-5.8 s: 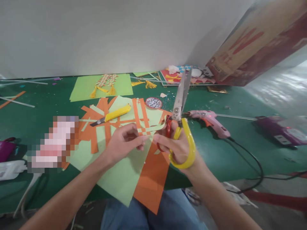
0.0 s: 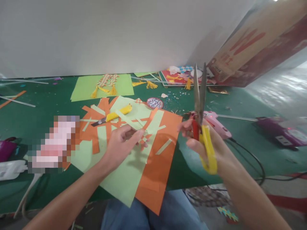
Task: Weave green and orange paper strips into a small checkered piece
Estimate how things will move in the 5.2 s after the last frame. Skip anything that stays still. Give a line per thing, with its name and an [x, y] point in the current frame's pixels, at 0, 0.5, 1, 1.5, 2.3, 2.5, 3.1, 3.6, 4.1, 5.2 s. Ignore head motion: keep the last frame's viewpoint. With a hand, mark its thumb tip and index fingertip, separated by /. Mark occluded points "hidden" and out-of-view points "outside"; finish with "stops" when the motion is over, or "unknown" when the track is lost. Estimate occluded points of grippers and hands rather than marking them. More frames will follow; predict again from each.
scissors with red and yellow handles: [200, 120] [183, 133] [170, 143] [168, 142] [167, 141] [173, 133] [173, 123] [200, 133] [191, 149] [179, 147]
green and orange woven paper piece: [144, 135] [143, 134] [143, 137] [143, 138] [143, 137] [145, 138] [152, 145] [149, 143] stops
left hand: [146, 129]/[142, 139] [141, 128]/[140, 136] [143, 132]/[137, 141] [144, 132]/[137, 143] [144, 132]/[138, 141] [146, 132]/[140, 142] [156, 147]/[148, 156] [153, 142]/[149, 154] [151, 142]/[147, 151] [151, 142]/[146, 152]

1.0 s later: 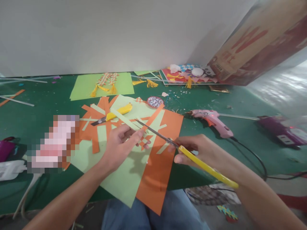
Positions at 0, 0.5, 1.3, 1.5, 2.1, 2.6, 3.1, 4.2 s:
scissors with red and yellow handles: [172, 142] [170, 142] [168, 141] [174, 132] [175, 122] [202, 132] [192, 148] [180, 146]
green and orange woven paper piece: [143, 136] [144, 137] [144, 137] [146, 137] [153, 144] [150, 143] stops
left hand: [144, 131]/[138, 140] [144, 131]/[138, 142] [145, 131]/[139, 141] [147, 131]/[141, 141] [157, 147]/[149, 155] [154, 142]/[150, 153] [152, 141]/[148, 151] [153, 142]/[146, 152]
right hand: [167, 157]/[177, 158] [164, 154]/[173, 157] [162, 156]/[177, 158] [172, 150]/[174, 147] [153, 144]/[164, 136] [188, 154]/[191, 138] [196, 169]/[191, 161] [182, 164]/[192, 162]

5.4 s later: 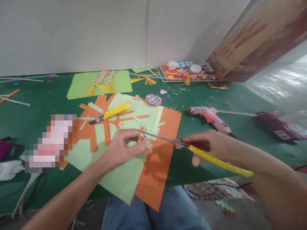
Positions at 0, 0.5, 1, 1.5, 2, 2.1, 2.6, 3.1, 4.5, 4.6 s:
scissors with red and yellow handles: hidden [185, 135] [180, 124] [173, 111] [165, 113] [162, 115] [160, 114] [173, 103] [125, 98] [125, 98]
green and orange woven paper piece: [146, 143] [146, 141] [149, 139] [150, 139] [149, 140] [149, 141] [151, 144] [134, 120] [126, 133] [126, 133]
left hand: [150, 141]/[148, 150] [150, 139]/[145, 150] [148, 135]/[142, 149] [147, 135]/[143, 147] [146, 137]/[145, 147] [145, 138]/[145, 148] [149, 138]/[145, 150] [135, 118]/[136, 129] [118, 131]/[124, 132] [118, 131]/[123, 132]

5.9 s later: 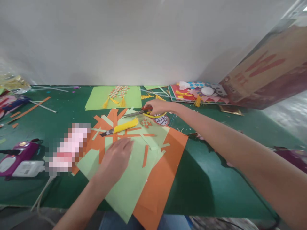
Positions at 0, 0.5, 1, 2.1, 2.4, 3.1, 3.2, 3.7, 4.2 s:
long thin orange paper strip: hidden [126, 137] [126, 137] [129, 141] [136, 143] [137, 150] stops
short orange paper strip: [145, 156] [145, 156] [145, 156] [139, 160] [137, 161] hidden hidden hidden hidden
left hand: [127, 146]/[133, 144] [132, 164]/[134, 154] [137, 179]/[140, 165] [141, 180]/[143, 167] [137, 176]/[139, 164] [137, 158]/[136, 146] [137, 158]/[135, 146] [137, 160]/[137, 149] [135, 161]/[137, 150]
right hand: [151, 115]/[144, 111] [136, 138]/[132, 132] [151, 152]/[145, 139] [142, 139]/[132, 135] [158, 148]/[150, 141] [131, 124]/[124, 124] [131, 121]/[123, 120] [131, 129]/[124, 133] [140, 134]/[135, 136]

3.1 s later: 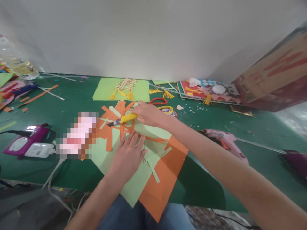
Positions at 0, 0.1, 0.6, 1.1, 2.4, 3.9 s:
left hand: [144, 147]/[143, 137] [144, 148]/[142, 137] [144, 150]/[144, 140] [143, 150]/[144, 140] [136, 156]/[144, 153] [120, 172]/[133, 155]
right hand: [139, 115]/[131, 115] [139, 112]/[131, 111] [138, 120]/[131, 123] [148, 126]/[142, 127] [172, 153]/[170, 157] [178, 155]/[171, 153]

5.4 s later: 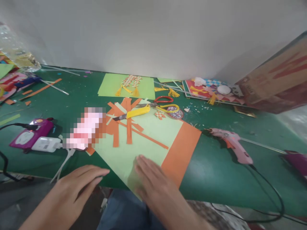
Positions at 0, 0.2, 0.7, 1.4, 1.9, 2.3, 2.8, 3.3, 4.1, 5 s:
long thin orange paper strip: [146, 137] [146, 137] [146, 137] [146, 137] [146, 137] [146, 137] [146, 137] [146, 137] [155, 131] [165, 122]
left hand: [102, 169]/[111, 170] [120, 144]/[123, 144] [121, 131]/[125, 133] [114, 144]/[113, 143] [112, 146]/[119, 144] [116, 137]/[128, 128] [116, 138]/[129, 131] [115, 138]/[122, 132] [145, 131]/[149, 134] [162, 123]/[164, 132]
right hand: [134, 185]/[132, 167] [111, 225]/[107, 198] [148, 144]/[141, 142] [134, 144]/[125, 139] [127, 143]/[125, 142] [128, 142]/[126, 150] outside/[101, 218] [88, 222]/[105, 223] [159, 137]/[153, 139] [167, 113]/[166, 122]

